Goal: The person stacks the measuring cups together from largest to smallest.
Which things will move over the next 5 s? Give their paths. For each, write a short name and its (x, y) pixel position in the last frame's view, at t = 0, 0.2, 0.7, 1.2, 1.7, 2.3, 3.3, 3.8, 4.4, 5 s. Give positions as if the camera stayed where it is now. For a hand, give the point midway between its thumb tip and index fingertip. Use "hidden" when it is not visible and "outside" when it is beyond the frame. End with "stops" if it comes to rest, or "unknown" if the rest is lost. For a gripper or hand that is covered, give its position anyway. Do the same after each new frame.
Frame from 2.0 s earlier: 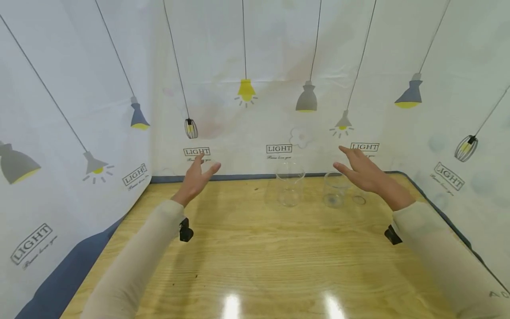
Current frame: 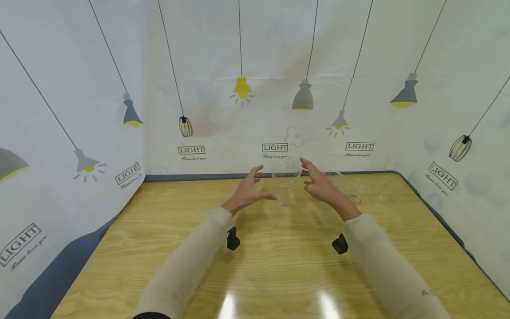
large clear measuring cup: (286, 183) (286, 183) (286, 183) (284, 180) (285, 181) (285, 184) (280, 192) (278, 197) (276, 203) (274, 210)
left hand: (270, 179) (272, 179) (280, 177) (284, 178) (286, 177) (284, 181) (280, 189) (279, 195) (277, 202) (276, 209)
right hand: (302, 171) (299, 171) (294, 171) (291, 173) (288, 173) (287, 176) (282, 185) (281, 191) (278, 198) (275, 204)

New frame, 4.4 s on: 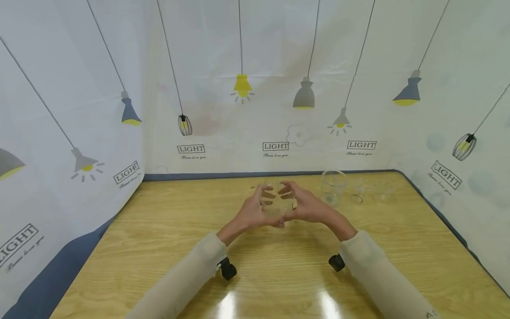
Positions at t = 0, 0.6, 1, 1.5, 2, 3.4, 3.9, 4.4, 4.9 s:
large clear measuring cup: (277, 203) (275, 210) (276, 214) (276, 217) (275, 222) (272, 236) stops
left hand: (278, 202) (277, 209) (279, 212) (279, 216) (278, 221) (274, 220) (278, 227) stops
right hand: (279, 198) (276, 204) (277, 209) (276, 212) (276, 216) (272, 227) (283, 219) (302, 190) (318, 175)

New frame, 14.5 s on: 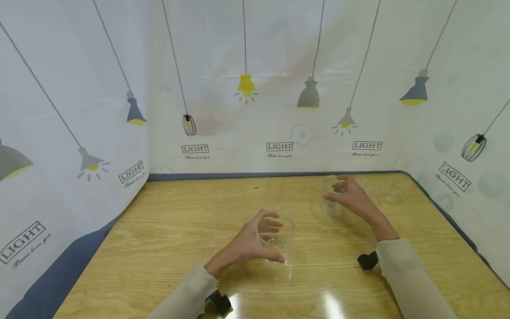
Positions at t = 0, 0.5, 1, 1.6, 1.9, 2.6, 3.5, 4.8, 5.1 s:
medium clear measuring cup: (334, 193) (332, 194) (330, 195) (328, 196) (326, 196) (325, 196) (322, 194) (317, 192) (316, 192)
right hand: (328, 182) (326, 184) (324, 185) (321, 187) (320, 187) (318, 186) (315, 184) (309, 184) (308, 184)

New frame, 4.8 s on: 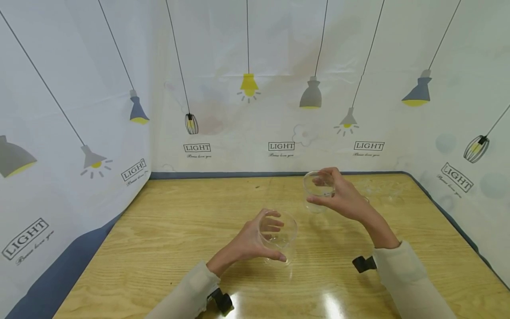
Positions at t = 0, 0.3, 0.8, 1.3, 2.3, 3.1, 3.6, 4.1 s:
medium clear measuring cup: (319, 191) (317, 191) (316, 191) (314, 191) (311, 194) (307, 197) (305, 200) (303, 202)
right hand: (311, 184) (310, 184) (308, 184) (306, 185) (302, 190) (299, 193) (296, 196) (294, 198)

